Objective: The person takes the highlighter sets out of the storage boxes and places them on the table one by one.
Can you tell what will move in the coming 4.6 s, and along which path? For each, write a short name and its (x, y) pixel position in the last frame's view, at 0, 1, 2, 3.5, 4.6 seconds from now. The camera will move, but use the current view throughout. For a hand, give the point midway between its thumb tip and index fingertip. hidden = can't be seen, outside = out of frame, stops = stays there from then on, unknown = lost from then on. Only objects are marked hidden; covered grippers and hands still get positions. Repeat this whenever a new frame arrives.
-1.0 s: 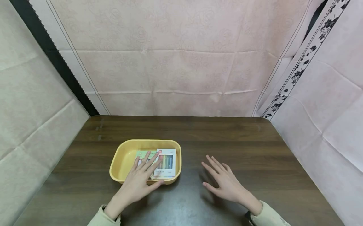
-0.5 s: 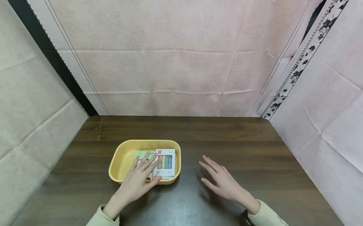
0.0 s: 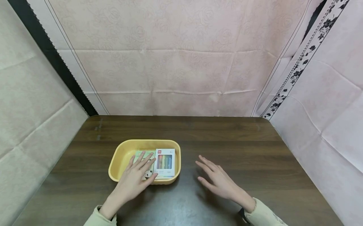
left hand: (156, 166) (142, 161) (127, 155) (124, 152) (125, 152)
right hand: (196, 170) (191, 166) (186, 163) (177, 158) (171, 154)

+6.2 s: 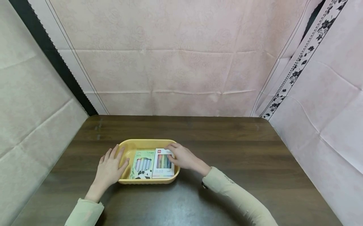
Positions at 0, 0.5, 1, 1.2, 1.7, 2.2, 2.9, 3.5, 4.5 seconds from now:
right hand: (164, 152) (162, 152) (160, 152) (159, 152) (158, 152) (157, 152) (157, 149) (158, 146) (165, 145)

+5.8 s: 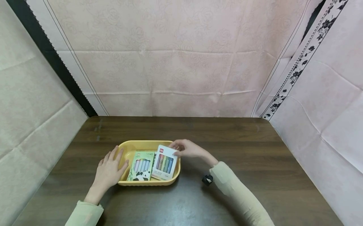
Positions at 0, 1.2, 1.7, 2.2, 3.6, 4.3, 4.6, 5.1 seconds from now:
white highlighter set box: (164, 163) (165, 164) (164, 164) (165, 162) (169, 156) (173, 152) (175, 151) (179, 150)
right hand: (170, 152) (171, 155) (171, 154) (172, 152) (178, 143) (183, 140) (186, 138) (190, 138)

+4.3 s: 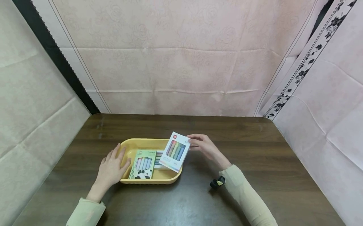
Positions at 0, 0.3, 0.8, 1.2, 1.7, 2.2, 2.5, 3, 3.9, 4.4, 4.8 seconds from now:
white highlighter set box: (175, 151) (177, 150) (181, 149) (184, 149) (190, 151) (194, 152) (195, 152) (198, 153) (200, 158) (199, 160) (200, 161)
left hand: (126, 152) (126, 153) (127, 152) (129, 152) (135, 157) (135, 157) unknown
right hand: (185, 139) (188, 138) (192, 137) (196, 137) (200, 137) (203, 139) (205, 139) (207, 139) (207, 143) (206, 145) (205, 146)

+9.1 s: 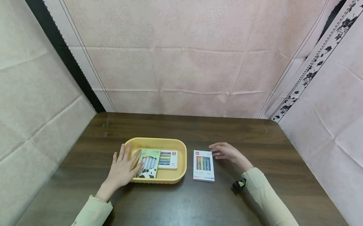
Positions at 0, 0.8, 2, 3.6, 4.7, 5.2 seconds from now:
right hand: (210, 147) (211, 146) (205, 146) (194, 148) (187, 152) (185, 153)

